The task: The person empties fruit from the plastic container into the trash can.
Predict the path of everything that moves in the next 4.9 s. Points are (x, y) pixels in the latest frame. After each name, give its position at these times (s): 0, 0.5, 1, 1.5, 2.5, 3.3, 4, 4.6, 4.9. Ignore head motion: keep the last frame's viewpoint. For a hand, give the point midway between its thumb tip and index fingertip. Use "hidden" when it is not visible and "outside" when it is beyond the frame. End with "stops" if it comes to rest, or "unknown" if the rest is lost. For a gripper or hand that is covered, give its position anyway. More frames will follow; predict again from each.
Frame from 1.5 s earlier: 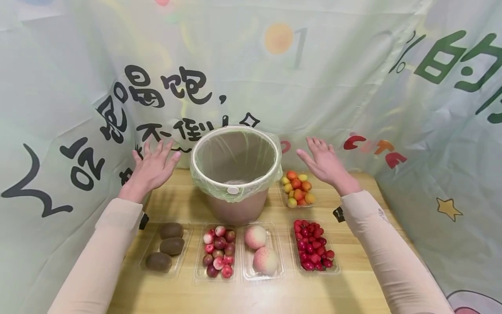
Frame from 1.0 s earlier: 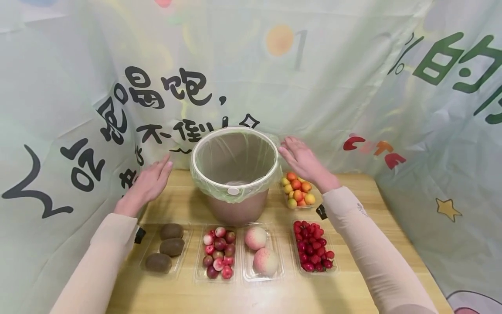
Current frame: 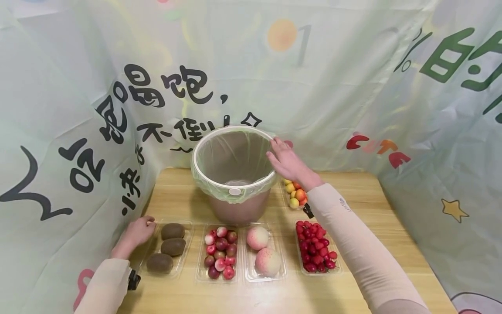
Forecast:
clear plastic kiwi container: (166, 249) (166, 249) (166, 249) (166, 249) (167, 225) (169, 191) (168, 156) (190, 144) (202, 141)
three brown kiwis: (169, 247) (169, 247) (169, 247) (169, 247) (168, 221) (168, 187) (169, 156) (189, 143) (199, 139)
left hand: (155, 221) (157, 229) (160, 235) (160, 239) (154, 218) (153, 183) (153, 151) (173, 139) (184, 133)

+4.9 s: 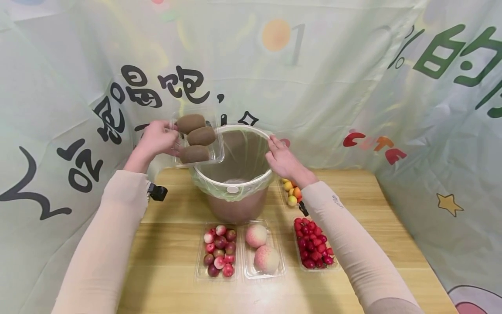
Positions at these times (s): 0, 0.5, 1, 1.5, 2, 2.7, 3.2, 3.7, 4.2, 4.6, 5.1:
clear plastic kiwi container: (198, 140) (210, 136) (218, 136) (222, 135) (221, 136) (218, 135) (217, 133) (215, 132) (214, 130) stops
three brown kiwis: (196, 138) (209, 136) (216, 135) (219, 135) (221, 136) (219, 136) (218, 134) (218, 134) (220, 145) (236, 177) (236, 177)
left hand: (181, 132) (194, 131) (199, 128) (205, 126) (207, 125) (204, 124) (202, 122) (200, 121) stops

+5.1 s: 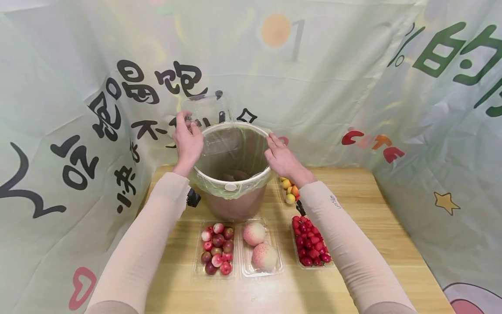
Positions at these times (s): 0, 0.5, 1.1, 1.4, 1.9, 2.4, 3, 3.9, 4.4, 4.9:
clear plastic kiwi container: (210, 125) (209, 124) (203, 121) (197, 120) (179, 122) (158, 131) (144, 149) (163, 202) (168, 225) (167, 234)
left hand: (195, 117) (194, 116) (190, 115) (181, 115) (163, 119) (143, 124) (127, 139) (151, 195) (156, 216) unknown

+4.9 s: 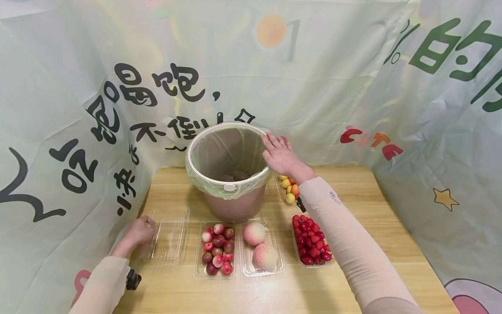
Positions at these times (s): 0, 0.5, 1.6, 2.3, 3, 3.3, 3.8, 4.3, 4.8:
clear plastic kiwi container: (167, 236) (166, 245) stops

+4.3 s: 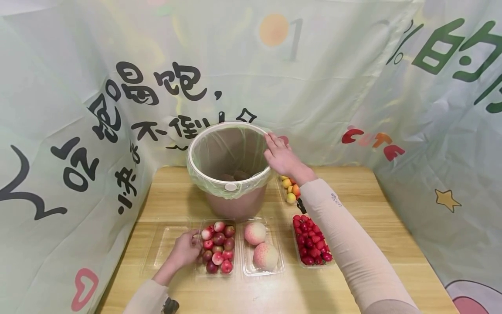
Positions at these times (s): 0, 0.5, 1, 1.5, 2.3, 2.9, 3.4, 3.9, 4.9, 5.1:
clear plastic plum container: (217, 248) (214, 244) (213, 239) (211, 237) (207, 218) (210, 176) (212, 156) (220, 143) stops
bunch of red plums: (218, 247) (216, 243) (215, 237) (213, 236) (207, 218) (211, 175) (212, 155) (219, 142) stops
left hand: (203, 240) (201, 235) (198, 228) (197, 225) (188, 202) (192, 165) (196, 150) (203, 136) (204, 132) (203, 131)

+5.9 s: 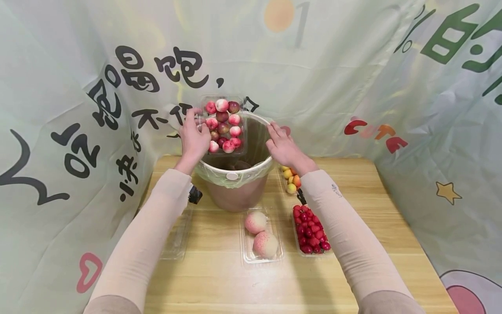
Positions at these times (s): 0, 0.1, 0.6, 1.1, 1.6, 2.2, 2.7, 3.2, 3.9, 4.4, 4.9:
clear plastic plum container: (222, 126) (222, 127) (221, 125) (219, 124) (219, 122) (219, 121) (219, 120) (219, 119) (218, 117) (218, 115) (217, 113)
bunch of red plums: (223, 126) (222, 126) (222, 124) (221, 124) (220, 122) (221, 121) (224, 134) (227, 137) (226, 134) (220, 134) (219, 130)
left hand: (206, 117) (206, 117) (205, 116) (203, 115) (203, 113) (203, 113) (203, 114) (203, 112) (202, 110) stops

